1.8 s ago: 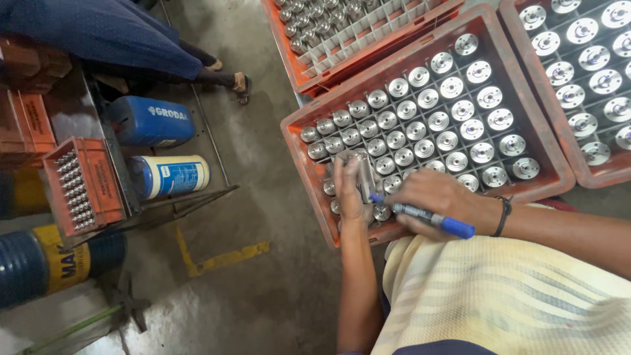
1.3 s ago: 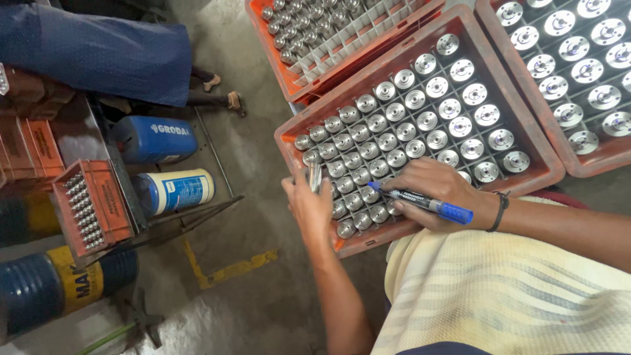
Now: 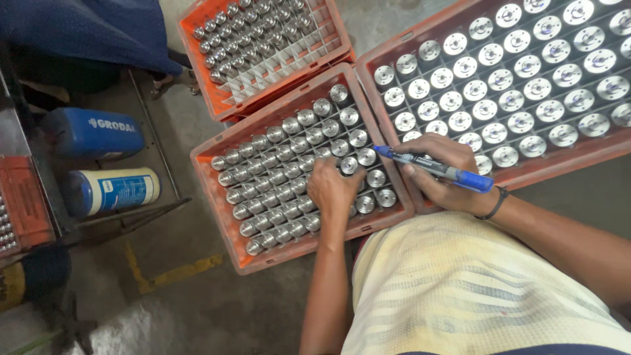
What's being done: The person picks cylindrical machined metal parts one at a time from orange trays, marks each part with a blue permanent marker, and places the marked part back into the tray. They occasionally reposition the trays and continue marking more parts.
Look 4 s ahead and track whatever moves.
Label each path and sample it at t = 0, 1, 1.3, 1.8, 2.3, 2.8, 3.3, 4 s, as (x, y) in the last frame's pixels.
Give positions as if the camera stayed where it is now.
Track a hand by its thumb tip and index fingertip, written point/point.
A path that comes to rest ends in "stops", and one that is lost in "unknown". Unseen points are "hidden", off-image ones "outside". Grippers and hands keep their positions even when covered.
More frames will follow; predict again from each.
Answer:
blue permanent marker: (434, 168) (417, 203) (429, 179) (427, 192) (416, 203) (428, 178) (415, 194) (412, 200)
cylindrical metal part: (330, 172) (348, 180) (342, 170) hidden hidden hidden hidden hidden
cylindrical metal part: (366, 157) (366, 157) (366, 157) (341, 158) (358, 172) (365, 152) stops
cylindrical metal part: hidden hidden hidden hidden hidden (346, 169) (323, 151) (344, 166)
left hand: (362, 171)/(337, 162) (336, 167)/(340, 153) (351, 174)/(333, 160) (332, 163)/(337, 145) (346, 152)/(345, 141) (358, 162)/(346, 152) (311, 144)/(317, 135) (335, 146)/(345, 142)
right hand: (407, 166)/(400, 149) (394, 207)/(383, 195) (404, 178)/(397, 164) (400, 188)/(392, 174) (396, 200)/(385, 187) (404, 178)/(397, 164) (394, 188)/(384, 176) (388, 193)/(378, 182)

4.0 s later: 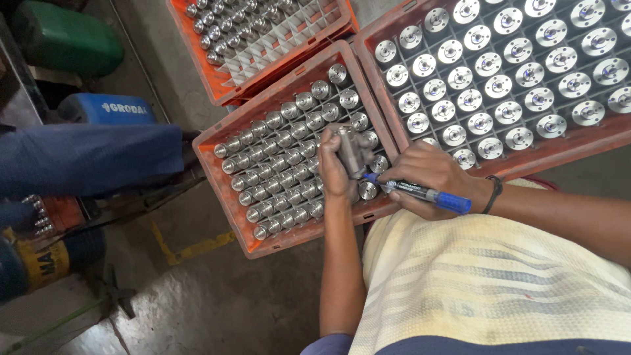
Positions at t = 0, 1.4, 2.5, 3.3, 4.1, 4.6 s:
blue permanent marker: (418, 192) (419, 184) (409, 175) (420, 174) (415, 174) (416, 179)
cylindrical metal part: (359, 121) (356, 146) (359, 120) stops
cylindrical metal part: hidden (331, 111) (346, 136) (328, 117) (333, 110) hidden
cylindrical metal part: (349, 99) (349, 99) (349, 99) (349, 99) (361, 131) (355, 132)
left hand: (339, 133)/(350, 127) (353, 125)/(352, 115) (323, 114)/(348, 106) (339, 113)/(321, 101) (339, 108)/(366, 99) (345, 110)/(355, 101)
right hand: (394, 185)/(383, 174) (395, 178)/(386, 166) (386, 175)/(377, 161) (394, 173)/(386, 158) (388, 173)/(379, 161) (391, 173)/(382, 162)

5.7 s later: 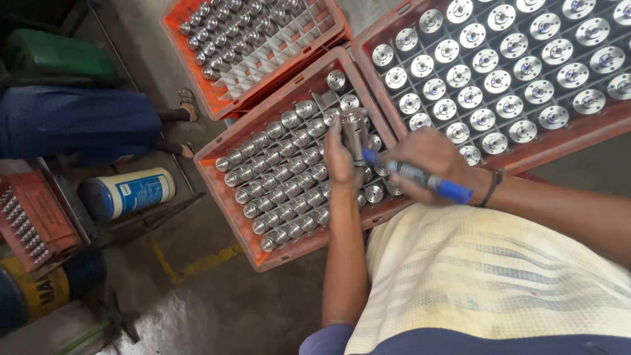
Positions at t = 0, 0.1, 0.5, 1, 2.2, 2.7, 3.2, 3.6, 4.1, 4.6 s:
blue permanent marker: (418, 176) (421, 183) (418, 181) (427, 167) (416, 177) (432, 160) (486, 171) (487, 171) (489, 141) (486, 165)
orange tray of flanged metal parts: (501, 74) (501, 74) (501, 74) (501, 74) (501, 74) (501, 74) (501, 74) (493, 74) (489, 2) (472, 72)
cylindrical metal part: (356, 135) (355, 139) (348, 137) (318, 95) stops
cylindrical metal part: (336, 80) (336, 80) (336, 80) (336, 80) (352, 142) (335, 83) stops
cylindrical metal part: hidden hidden hidden hidden hidden hidden hidden (349, 190) (364, 200) (351, 188)
left hand: (333, 114)/(357, 106) (334, 114)/(357, 107) (344, 112)/(347, 107) (332, 80)/(316, 68) (342, 120)/(344, 110) (331, 101)/(319, 84) (338, 169)/(334, 162) (358, 185)/(353, 177) (380, 197)/(366, 179) (364, 181)/(356, 170)
right hand: (390, 175)/(380, 165) (394, 175)/(384, 165) (395, 178)/(385, 164) (400, 167)/(391, 150) (391, 176)/(381, 161) (402, 157)/(395, 140) (457, 160)/(457, 141) (464, 152)/(470, 132) (462, 116)/(460, 102) (456, 133)/(457, 118)

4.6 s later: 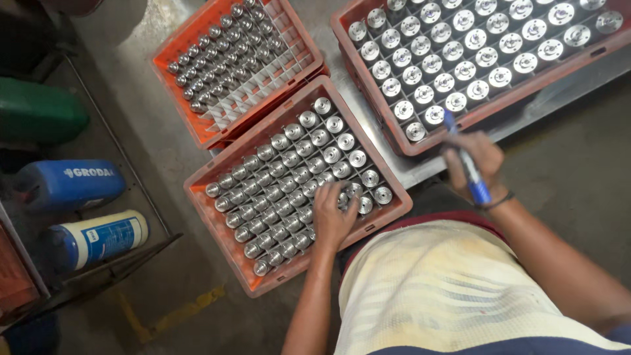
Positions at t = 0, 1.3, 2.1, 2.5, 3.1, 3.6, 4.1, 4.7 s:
blue permanent marker: (466, 160) (415, 223) (422, 210) (432, 196) (410, 226) (422, 211) (438, 193) (434, 187)
cylindrical metal part: (344, 201) (332, 195) (350, 195) hidden hidden hidden hidden hidden
left hand: (356, 193)/(348, 184) (315, 182)/(333, 173) (360, 194)/(352, 185) (366, 189)/(340, 181) (323, 171)/(347, 165) (346, 181)/(341, 177) (307, 206)/(328, 180) (360, 206)/(340, 182)
right hand: (438, 135)/(437, 122) (391, 214)/(383, 204) (395, 211)/(386, 199) (403, 193)/(398, 183) (383, 219)/(375, 208) (392, 211)/(385, 199) (409, 189)/(403, 177) (405, 183)/(399, 172)

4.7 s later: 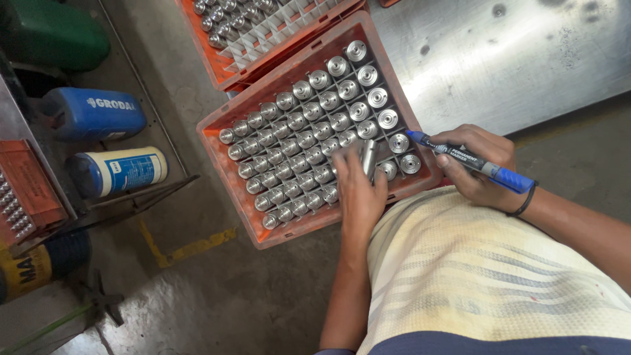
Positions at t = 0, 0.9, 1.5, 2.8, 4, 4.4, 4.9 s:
blue permanent marker: (469, 161) (447, 178) (447, 193) (439, 192) (437, 85) (370, 94) hidden
orange tray of metal parts: (315, 133) (315, 133) (315, 133) (315, 133) (312, 137) (316, 140) (270, 199)
cylindrical metal part: (410, 164) (410, 164) (410, 164) (372, 151) (410, 156) hidden hidden
left hand: (380, 171)/(362, 143) (355, 117)/(379, 111) (378, 127)/(381, 121) (363, 124)/(367, 113) (246, 200)/(236, 196) (234, 152)/(240, 151) (232, 216)/(245, 204)
right hand: (436, 152)/(432, 138) (415, 175)/(411, 160) (416, 179)/(410, 168) (408, 187)/(403, 173) (400, 84)/(413, 66) (325, 82)/(354, 52) unknown

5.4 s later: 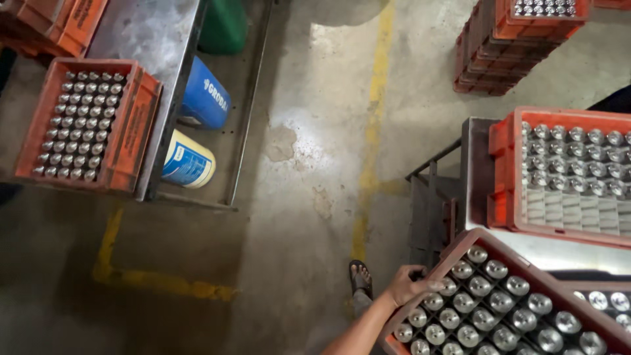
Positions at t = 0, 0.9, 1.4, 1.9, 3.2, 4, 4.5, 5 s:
blue permanent marker: hidden (269, 160) (80, 35) (54, 18) (68, 55) (69, 55) (236, 129) outside
orange tray of metal parts: (498, 308) (204, 173) (65, 120) (33, 103) (37, 108) (36, 109) (47, 121) hidden
orange crate of small metal parts: (89, 123) (89, 123) (89, 123) (89, 123) (129, 163) (123, 159) (121, 155) hidden
left hand: (461, 277)/(447, 280) (131, 183)/(137, 183) (11, 174)/(39, 176) (34, 158)/outside (46, 186)/(20, 197) (34, 179)/(7, 189) (31, 171)/outside unknown
right hand: (575, 269)/(607, 268) (243, 156)/(253, 146) (78, 47)/(65, 35) (38, 29)/(23, 12) (58, 67)/(47, 53) (58, 67)/(48, 52) (222, 137)/(216, 121) outside

